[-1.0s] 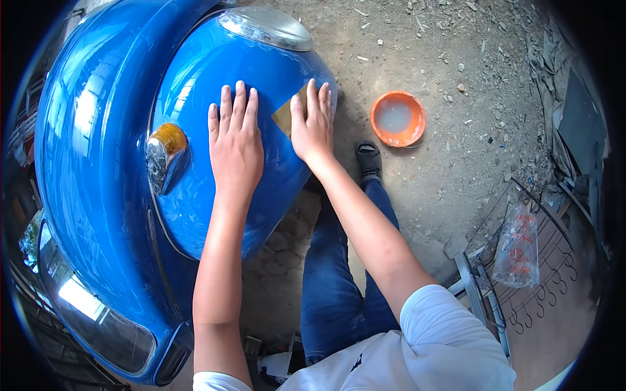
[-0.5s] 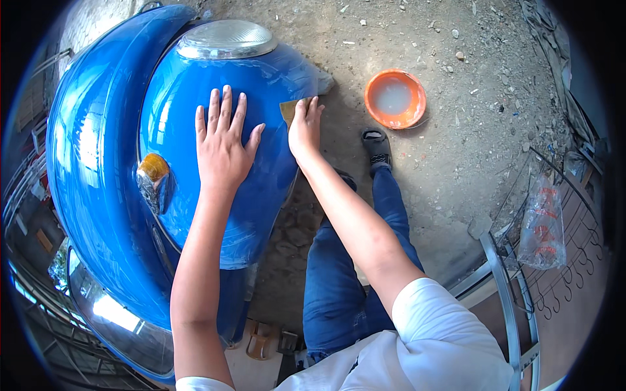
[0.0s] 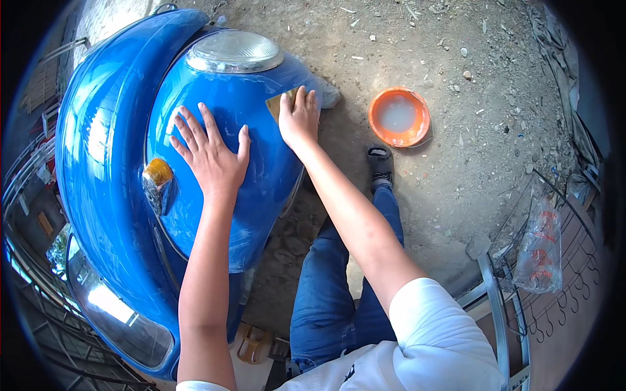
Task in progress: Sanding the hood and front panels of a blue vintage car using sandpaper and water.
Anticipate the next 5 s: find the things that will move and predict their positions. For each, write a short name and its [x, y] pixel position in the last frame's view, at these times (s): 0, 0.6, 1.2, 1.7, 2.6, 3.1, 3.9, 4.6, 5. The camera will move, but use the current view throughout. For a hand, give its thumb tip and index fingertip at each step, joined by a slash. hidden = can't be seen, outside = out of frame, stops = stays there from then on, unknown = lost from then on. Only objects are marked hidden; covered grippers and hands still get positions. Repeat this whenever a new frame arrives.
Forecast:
olive-brown sandpaper sheet: [281, 105] [251, 91] [246, 91] [251, 88] [254, 106] [256, 103] [264, 85] [299, 81] [302, 93]
left hand: [242, 125]/[196, 103] [219, 126]/[196, 107] [230, 127]/[203, 109] [234, 130]/[212, 108] unknown
right hand: [284, 95]/[305, 87] [243, 79]/[282, 64] [228, 99]/[264, 63] [236, 114]/[250, 75] [238, 111]/[277, 81] [235, 105]/[279, 77] [259, 63]/[302, 63] [274, 74]/[319, 70] [300, 84]/[319, 89]

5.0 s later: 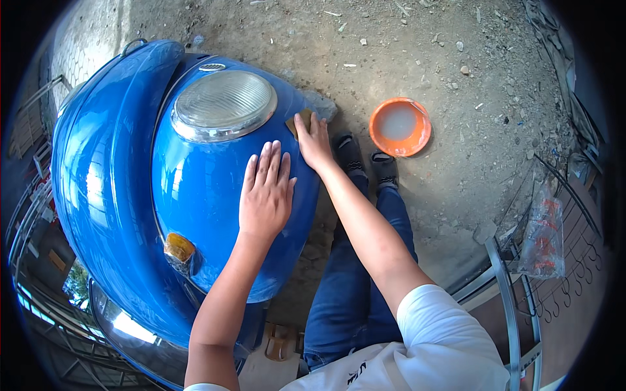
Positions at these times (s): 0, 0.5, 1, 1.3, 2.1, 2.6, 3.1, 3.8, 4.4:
olive-brown sandpaper sheet: [299, 123] [388, 130] [386, 125] [398, 126] [286, 90] hidden hidden [245, 82] [232, 71]
left hand: [291, 180]/[286, 153] [321, 141]/[307, 117] [377, 142]/[366, 126] [390, 141]/[379, 129] [216, 113]/[182, 95] [226, 114]/[184, 100] [239, 113]/[195, 95] [215, 104]/[200, 104] [229, 91]/[220, 86]
right hand: [296, 118]/[315, 114] [385, 131]/[383, 131] [383, 127]/[390, 114] [396, 127]/[398, 119] [289, 95]/[289, 86] [277, 81]/[282, 83] [281, 77]/[281, 75] [235, 87]/[247, 86] [222, 74]/[234, 70]

